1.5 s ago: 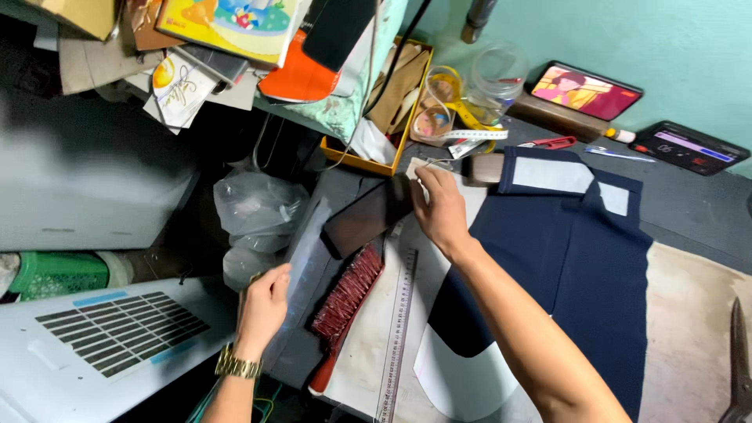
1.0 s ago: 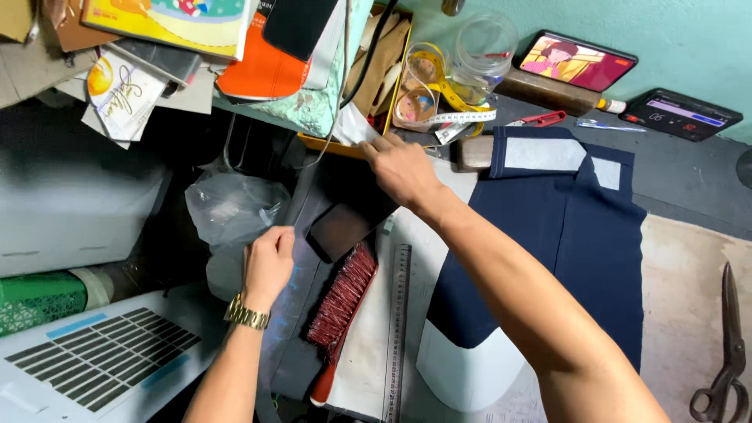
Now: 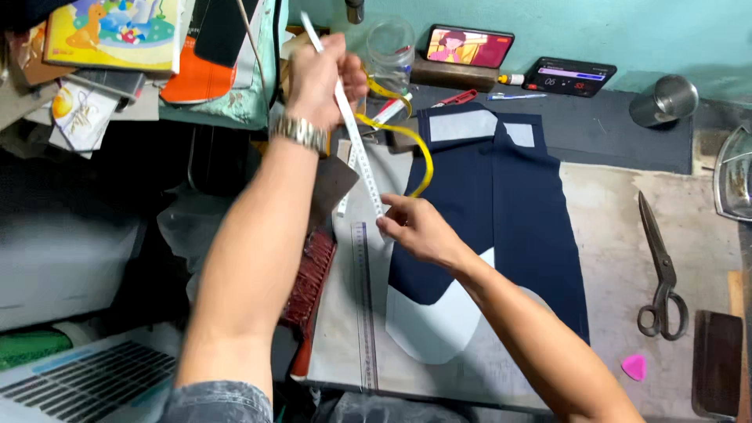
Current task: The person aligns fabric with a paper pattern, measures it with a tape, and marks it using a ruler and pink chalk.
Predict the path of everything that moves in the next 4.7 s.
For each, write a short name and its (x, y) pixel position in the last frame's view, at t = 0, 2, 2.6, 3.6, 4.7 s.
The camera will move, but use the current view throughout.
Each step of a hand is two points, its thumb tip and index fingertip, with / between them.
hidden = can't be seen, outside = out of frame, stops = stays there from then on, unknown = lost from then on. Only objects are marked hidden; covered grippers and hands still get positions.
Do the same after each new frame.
yellow and white measuring tape: (394, 132) (362, 349) (438, 304) (567, 297) (584, 299)
left hand: (339, 46)/(349, 38) (368, 179)/(367, 171) (565, 319)/(553, 325) (617, 352)/(610, 348) (621, 344)/(615, 343)
right hand: (376, 233)/(375, 223) outside (612, 380)/(601, 359) (622, 355)/(622, 356) (631, 349)/(631, 355)

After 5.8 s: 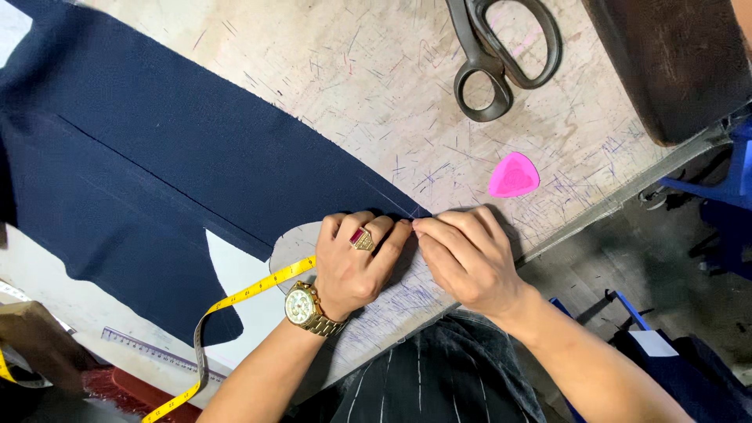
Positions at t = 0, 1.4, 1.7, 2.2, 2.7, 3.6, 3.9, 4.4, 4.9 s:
yellow and white measuring tape: (199, 347) (191, 346) (190, 345) (189, 346) (182, 355) (159, 383) (150, 389) stops
left hand: (402, 243)/(407, 227) (357, 248)/(372, 227) (357, 248)/(372, 226) (359, 248)/(372, 227) (362, 241)/(368, 227) (323, 244)/(332, 233) (323, 244)/(331, 231) (325, 241)/(329, 229) (326, 238)/(329, 229)
right hand: (422, 230)/(417, 238) (415, 227)/(416, 237) (415, 227)/(416, 236) (412, 228)/(418, 239) (399, 231)/(401, 240) (375, 228)/(381, 241) stops

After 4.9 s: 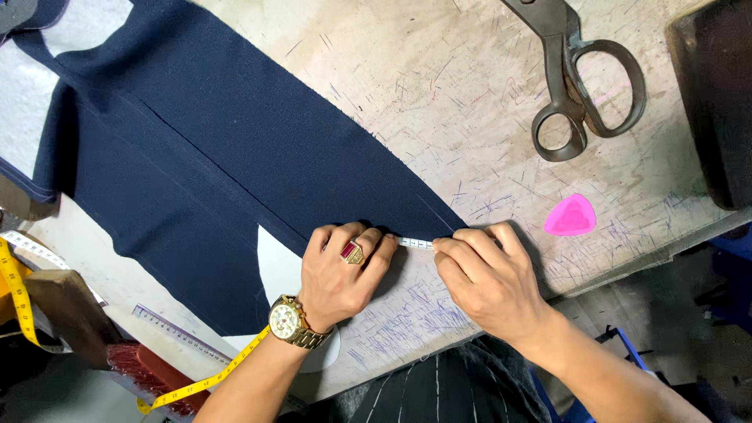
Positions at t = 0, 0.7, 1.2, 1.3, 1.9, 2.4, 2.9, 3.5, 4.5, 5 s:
yellow and white measuring tape: (214, 381) (197, 388) (193, 387) (193, 387) (168, 383) (161, 381) (157, 380) (133, 393) (119, 386) (121, 383)
left hand: (391, 252)/(391, 242) (383, 257)/(389, 245) (386, 254)/(390, 242) (385, 249)/(387, 239) (351, 245)/(353, 244) (348, 250)/(352, 241) (343, 246)/(350, 237) (335, 250)/(343, 239) (297, 252)/(303, 246) (296, 249)/(302, 245)
right hand: (443, 250)/(443, 264) (411, 246)/(409, 256) (404, 245)/(410, 256) (404, 243)/(410, 257) (399, 242)/(404, 255) (396, 242)/(401, 251) (396, 241)/(401, 252) (356, 239)/(364, 250) stops

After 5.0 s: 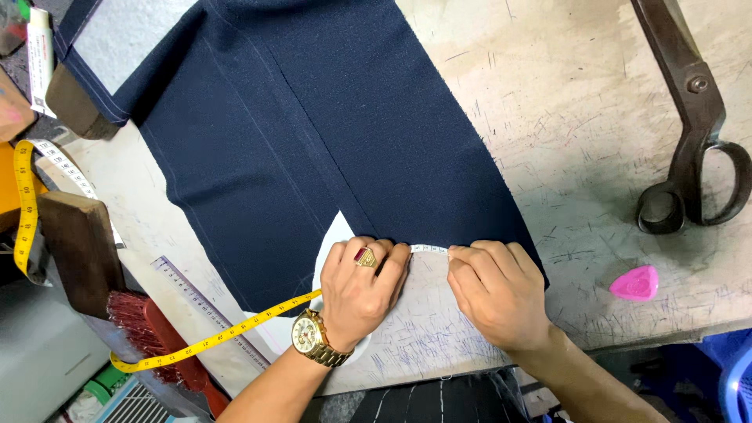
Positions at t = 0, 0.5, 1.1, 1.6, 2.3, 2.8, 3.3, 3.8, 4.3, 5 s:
yellow and white measuring tape: (194, 349) (172, 359) (136, 367) (136, 365) (138, 366) (125, 386) (135, 383) (131, 386) (118, 393) (144, 388)
left hand: (402, 251)/(405, 248) (396, 261)/(397, 255) (351, 268)/(354, 269) (350, 272)/(361, 272) (358, 265)/(358, 265) (335, 281)/(346, 282) (334, 306)/(330, 304) (316, 307)/(320, 307) (311, 312)/(322, 310) (323, 337)/(324, 335)
right hand: (451, 253)/(454, 264) (403, 253)/(407, 259) (395, 247)/(403, 265) (396, 246)/(402, 264) (397, 252)/(397, 261) (344, 275)/(362, 273) (341, 304)/(357, 285) (333, 295)/(350, 290) (309, 325)/(323, 310) (289, 350)/(314, 326)

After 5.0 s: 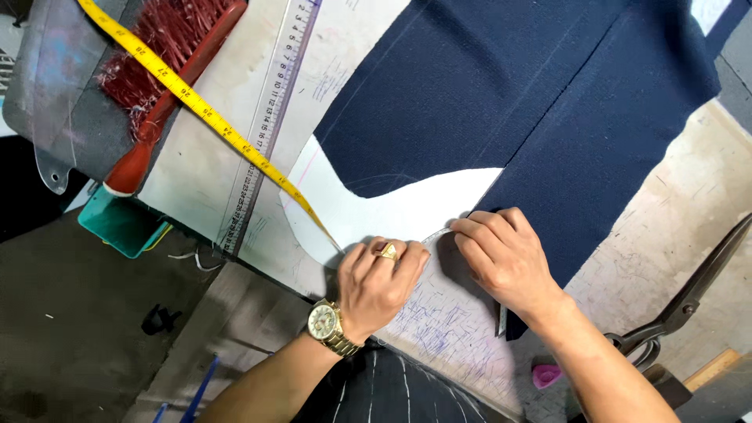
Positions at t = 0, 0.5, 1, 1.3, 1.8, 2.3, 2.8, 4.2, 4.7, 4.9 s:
yellow and white measuring tape: (182, 92) (186, 96) (194, 103) (194, 108) (199, 128) (201, 127) (199, 126) (183, 105) (177, 94) (177, 94)
left hand: (419, 249)/(415, 246) (420, 246)/(415, 250) (422, 248)/(414, 253) (418, 251)/(414, 253) (374, 275)/(377, 273) (375, 271)/(375, 273) (378, 276)/(376, 273) (340, 276)/(341, 275) (318, 263)/(319, 263) (319, 264)/(319, 264)
right hand: (453, 242)/(454, 240) (453, 236)/(450, 240) (451, 240)/(451, 242) (424, 255)/(431, 255) (417, 259)/(429, 260) (415, 258)/(430, 260) (383, 281)/(389, 277) (353, 287)/(354, 284) stops

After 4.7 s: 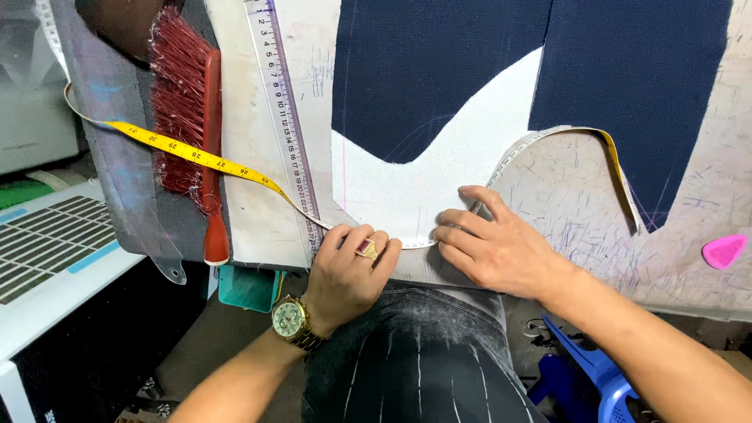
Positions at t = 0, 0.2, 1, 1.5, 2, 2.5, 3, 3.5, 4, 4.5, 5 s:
yellow and white measuring tape: (200, 157) (200, 157) (204, 150) (202, 148) (209, 145) (211, 136) (212, 133) (215, 132) (207, 130) (201, 129) (200, 128)
left hand: (392, 243)/(393, 242) (393, 243)/(393, 243) (371, 239)/(374, 232) (375, 235)/(373, 228) (377, 227)/(373, 224) (350, 206)/(347, 205) (348, 197)/(351, 198) (346, 192)/(351, 193) stops
right hand: (437, 247)/(442, 245) (439, 248)/(441, 245) (421, 250)/(420, 254) (414, 253)/(412, 256) (396, 246)/(388, 243) (399, 243)/(389, 241) (409, 237)/(401, 246) (411, 236)/(406, 247) (408, 234)/(401, 246) stops

